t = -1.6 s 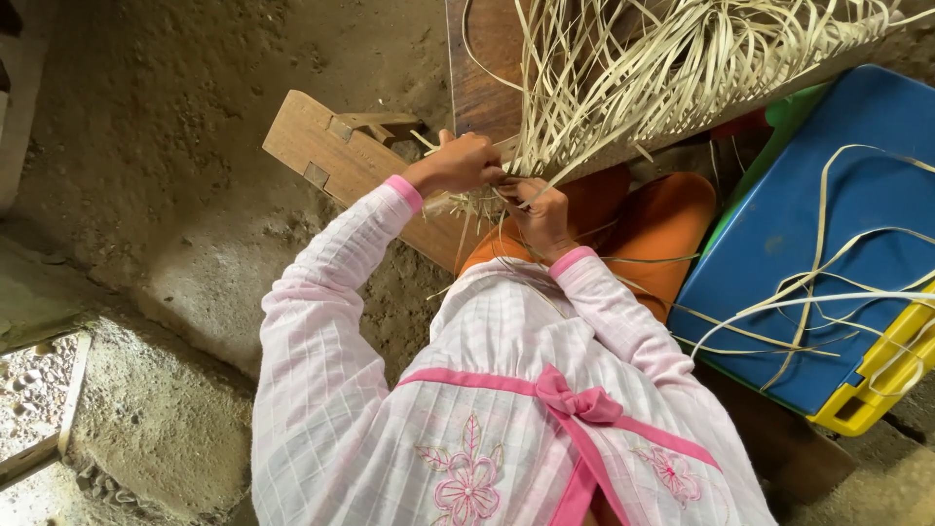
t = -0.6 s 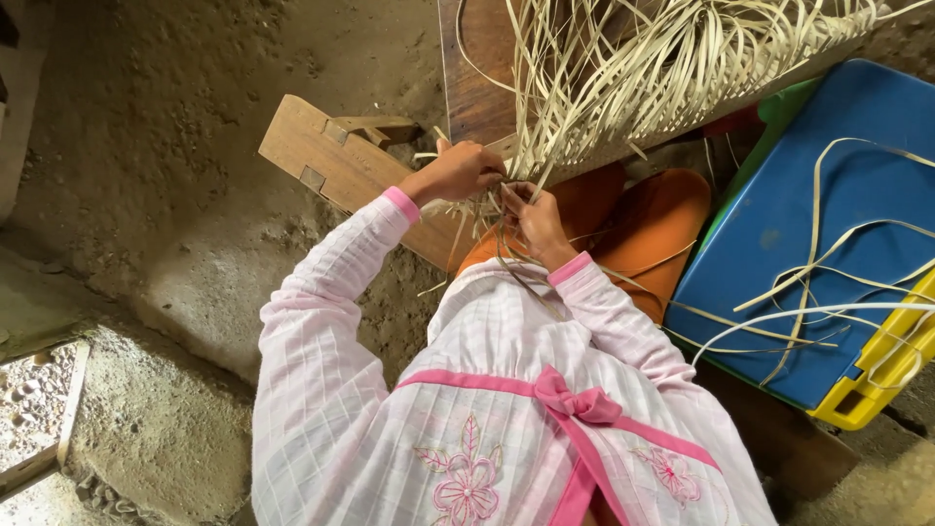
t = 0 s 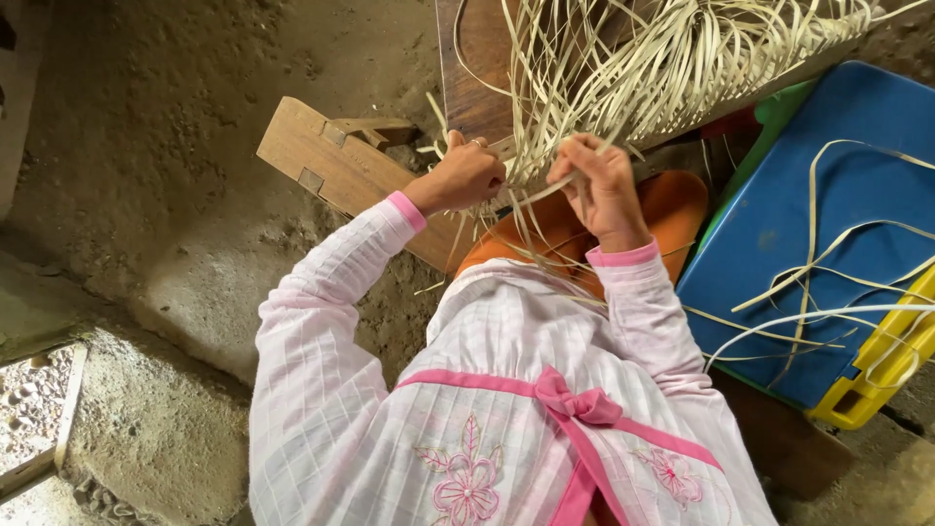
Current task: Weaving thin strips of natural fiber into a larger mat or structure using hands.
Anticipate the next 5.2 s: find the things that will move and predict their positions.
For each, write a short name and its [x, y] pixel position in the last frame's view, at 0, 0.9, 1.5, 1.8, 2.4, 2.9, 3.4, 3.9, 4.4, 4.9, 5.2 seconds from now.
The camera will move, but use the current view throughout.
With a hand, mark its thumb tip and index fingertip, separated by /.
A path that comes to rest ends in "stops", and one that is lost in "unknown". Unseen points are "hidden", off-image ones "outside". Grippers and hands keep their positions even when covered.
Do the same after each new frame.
left hand: [494, 186]/[487, 190] [495, 182]/[496, 189] [500, 189]/[502, 189] [505, 187]/[502, 186] [502, 193]/[496, 191] [503, 193]/[494, 191] [508, 186]/[501, 192] [510, 194]/[507, 199] [511, 197]/[508, 200] [507, 198]/[502, 197] [509, 198]/[500, 199]
right hand: [560, 145]/[560, 149] [512, 198]/[511, 188] [532, 185]/[531, 182] [502, 201]/[503, 203] [549, 158]/[548, 159] [520, 178]/[524, 174] [510, 218]/[509, 207] [523, 206]/[525, 198] [510, 205]/[514, 202] [546, 170]/[546, 178] [532, 185]/[532, 183]

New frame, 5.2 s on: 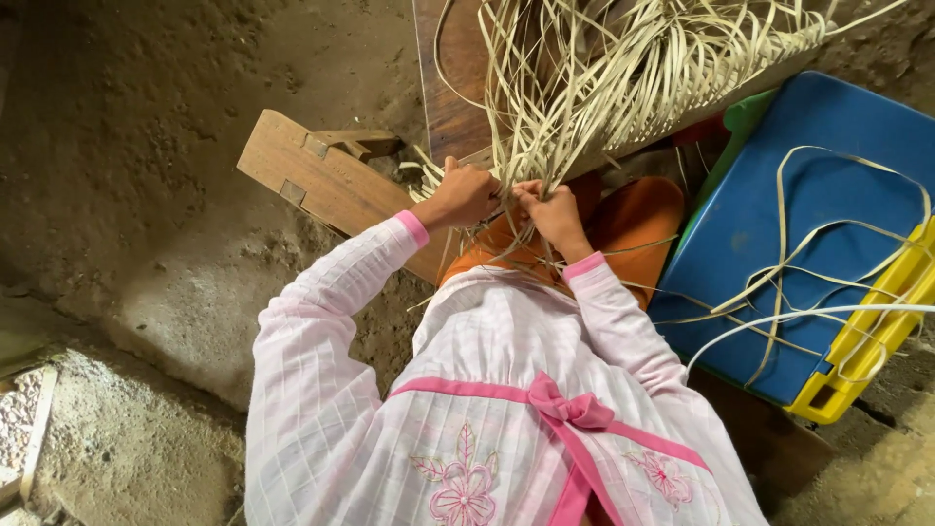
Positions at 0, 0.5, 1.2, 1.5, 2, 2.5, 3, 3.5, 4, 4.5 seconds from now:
right hand: [514, 193]/[514, 190] [510, 182]/[512, 182] [506, 213]/[507, 207] [520, 205]/[523, 202] [503, 209]/[503, 212] [541, 174]/[545, 183] [510, 190]/[513, 187] [518, 181]/[521, 177] [509, 217]/[511, 211] [520, 241]/[523, 231]

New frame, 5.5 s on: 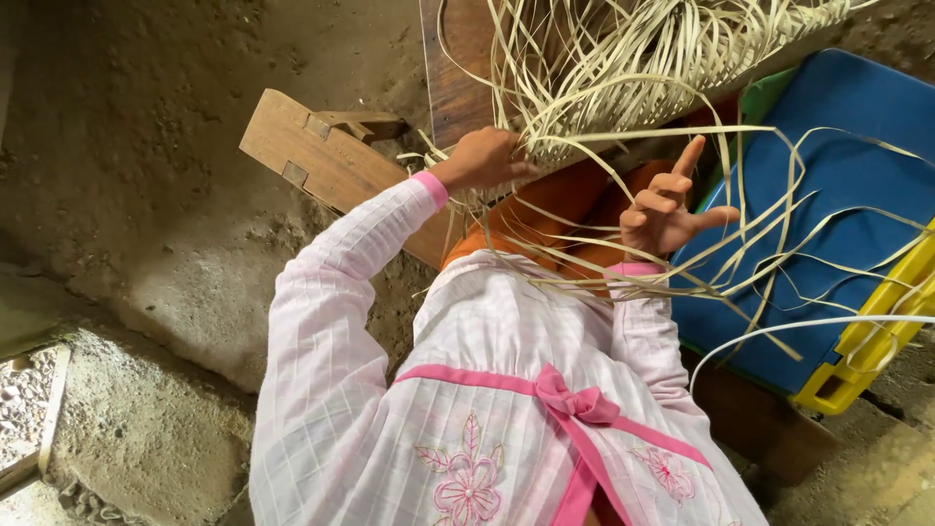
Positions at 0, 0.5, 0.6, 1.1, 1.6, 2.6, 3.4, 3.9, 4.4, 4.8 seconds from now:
left hand: [535, 171]/[515, 167] [621, 21]/[611, 32] unknown
right hand: [743, 214]/[700, 140] [835, 281]/[825, 220] [859, 298]/[857, 248] [644, 296]/[637, 282] [613, 206]/[598, 197] [520, 210]/[513, 202] [523, 201]/[519, 197] [522, 180]/[517, 166] [513, 180]/[510, 175] [515, 182]/[510, 178]

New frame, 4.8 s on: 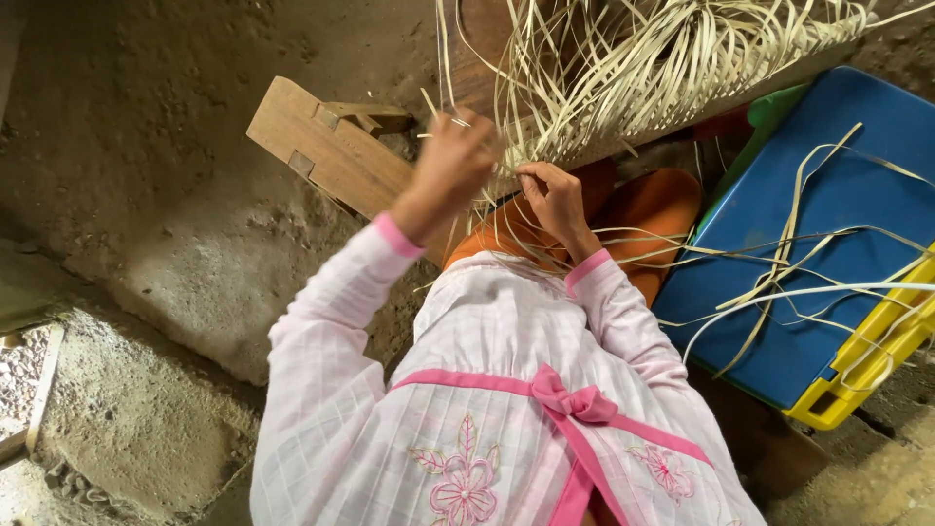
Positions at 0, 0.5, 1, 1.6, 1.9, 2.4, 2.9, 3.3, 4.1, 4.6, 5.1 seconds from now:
left hand: [488, 137]/[495, 134] [518, 182]/[515, 176] [406, 132]/[404, 124] [310, 111]/[310, 104] [485, 149]/[466, 167] [496, 175]/[492, 177] [497, 172]/[493, 175] [482, 159]/[476, 181] [491, 156]/[483, 164] [487, 156]/[482, 165] [483, 163]/[484, 169]
right hand: [523, 175]/[518, 171] [518, 181]/[520, 180] [522, 179]/[519, 177] [515, 178]/[514, 172] [516, 176]/[514, 168] [530, 154]/[519, 147] [500, 147]/[507, 135] [781, 66]/[764, 71] [503, 148]/[501, 142] [496, 148]/[501, 147] [490, 183]/[488, 182]

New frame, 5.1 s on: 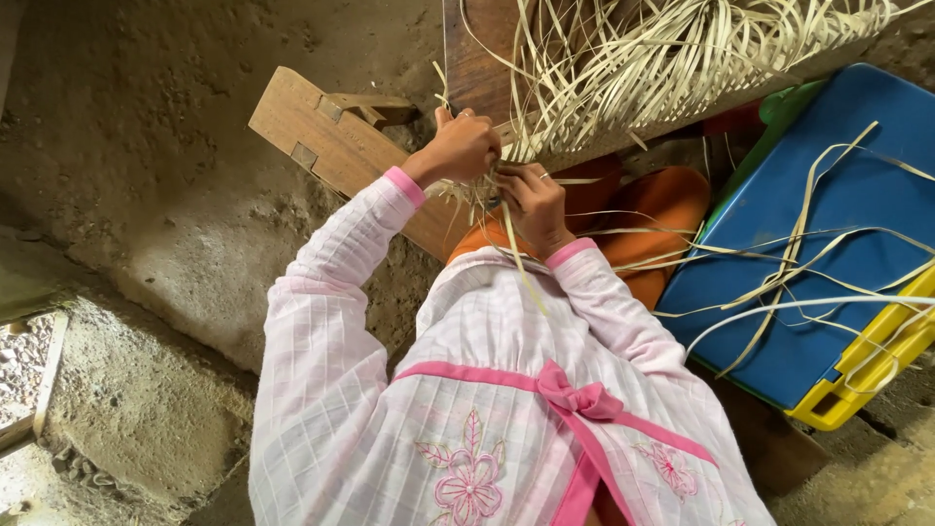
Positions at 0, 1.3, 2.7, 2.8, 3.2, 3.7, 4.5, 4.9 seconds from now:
left hand: [491, 158]/[492, 164] [499, 167]/[500, 171] [501, 172]/[501, 175] [502, 170]/[503, 173] [507, 176]/[509, 177] [506, 179]/[505, 181] stops
right hand: [499, 180]/[497, 179] [501, 177]/[501, 179] [515, 175]/[519, 170] [508, 193]/[510, 185] [518, 192]/[525, 184] [507, 183]/[506, 187] [536, 167]/[535, 162] [519, 166]/[526, 170]

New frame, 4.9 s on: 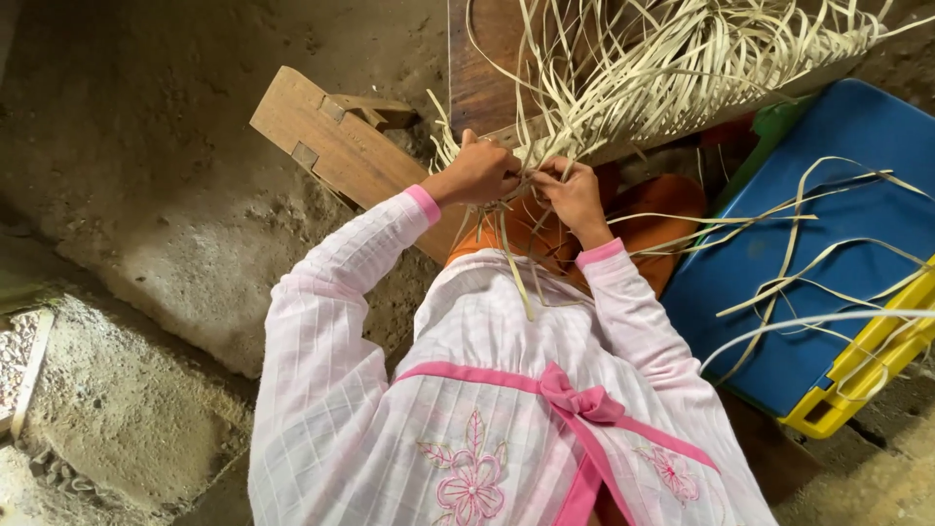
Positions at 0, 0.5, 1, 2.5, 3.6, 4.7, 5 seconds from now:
right hand: [523, 171]/[530, 175] [517, 198]/[521, 199] [540, 190]/[547, 183] [525, 173]/[527, 170] [546, 181]/[549, 180] [525, 193]/[525, 194] [552, 169]/[551, 173]

